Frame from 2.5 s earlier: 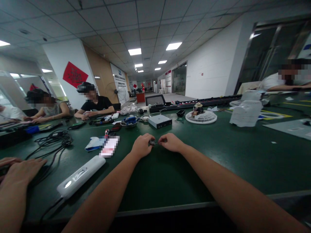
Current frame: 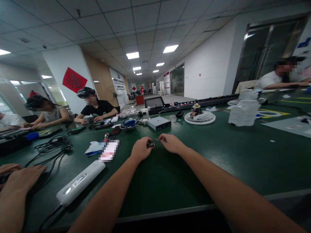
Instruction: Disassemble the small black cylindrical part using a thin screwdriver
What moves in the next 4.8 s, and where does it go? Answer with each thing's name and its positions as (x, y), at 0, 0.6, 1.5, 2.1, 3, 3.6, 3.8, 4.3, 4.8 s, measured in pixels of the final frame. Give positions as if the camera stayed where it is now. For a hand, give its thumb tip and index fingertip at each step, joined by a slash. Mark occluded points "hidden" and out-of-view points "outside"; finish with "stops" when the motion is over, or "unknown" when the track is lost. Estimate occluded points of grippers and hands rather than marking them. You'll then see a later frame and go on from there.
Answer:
thin screwdriver: (157, 140) (159, 142) (159, 140) (159, 139) (158, 139) (157, 143) (158, 144) (158, 149) (158, 142)
right hand: (161, 142)/(158, 140) (162, 144)/(158, 144) (160, 145)/(159, 142) (158, 142)/(157, 141) (161, 140)/(160, 140) (161, 145)/(159, 145) (161, 146)/(159, 146) (157, 158)/(163, 155) (159, 145)/(157, 143)

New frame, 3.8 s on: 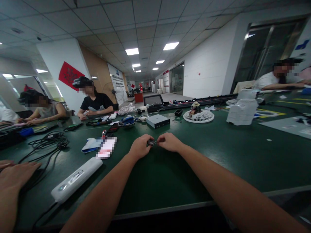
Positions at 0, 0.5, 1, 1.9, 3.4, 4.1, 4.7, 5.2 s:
right hand: (159, 143)/(157, 144) (155, 155)/(161, 152) (157, 142)/(156, 141) (156, 144)/(156, 144) (157, 142)/(160, 143) (157, 140)/(156, 138) (156, 142)/(157, 140) (159, 141)/(156, 140)

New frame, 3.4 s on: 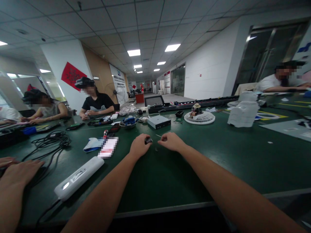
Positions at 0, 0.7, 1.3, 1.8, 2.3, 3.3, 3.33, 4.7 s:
left hand: (150, 143)/(150, 138) (155, 145)/(156, 138) (155, 148)/(156, 142) (151, 146)/(150, 141) (151, 145)/(152, 142) (149, 144)/(149, 140) (149, 144)/(149, 140) (154, 147)/(154, 142)
right hand: (158, 143)/(161, 144) (158, 141)/(157, 139) (156, 143)/(158, 140) (160, 141)/(157, 141) (160, 142)/(157, 142) (157, 147)/(159, 146) (157, 146)/(159, 145) (158, 136)/(156, 138)

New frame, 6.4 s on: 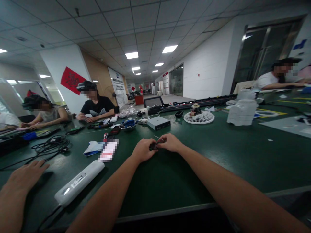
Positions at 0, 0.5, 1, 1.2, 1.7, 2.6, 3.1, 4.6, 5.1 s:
small black cylindrical part: (153, 147) (149, 144) stops
left hand: (156, 151)/(156, 145) (152, 147)/(152, 141) (152, 147)/(153, 142) (151, 147)/(154, 142) (151, 146)/(154, 140) (152, 147)/(152, 143) (153, 147)/(154, 142) (151, 145)/(150, 140) (151, 146)/(152, 141)
right hand: (157, 146)/(158, 144) (163, 140)/(160, 139) (162, 144)/(158, 145) (162, 144)/(159, 144) (162, 142)/(161, 143) (156, 150)/(156, 148) (158, 144)/(157, 142) (161, 141)/(158, 139) (160, 143)/(157, 144)

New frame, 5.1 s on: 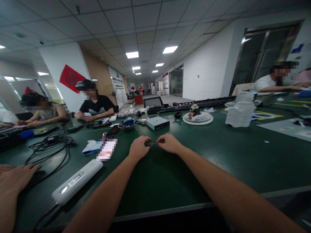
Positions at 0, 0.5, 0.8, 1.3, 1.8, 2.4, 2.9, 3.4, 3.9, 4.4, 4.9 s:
thin screwdriver: (155, 143) (157, 142) (160, 136) (157, 134) (158, 140) (160, 133) (156, 136) (157, 141) (156, 141) (156, 135) (158, 139)

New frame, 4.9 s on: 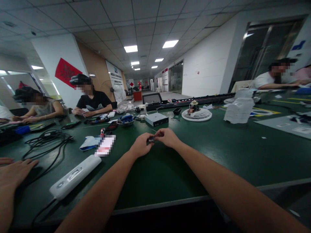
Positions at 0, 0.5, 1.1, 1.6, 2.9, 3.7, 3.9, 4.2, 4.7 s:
thin screwdriver: (157, 135) (156, 131) (155, 134) (156, 138) (155, 139) (155, 138) (156, 141) (157, 134) (155, 134)
right hand: (155, 139)/(155, 137) (154, 140)/(156, 141) (155, 138)/(156, 138) (158, 138)/(157, 139) (158, 140)/(156, 141) (158, 140)/(156, 141) (159, 141)/(157, 143) (157, 138)/(159, 139) (154, 146)/(157, 144)

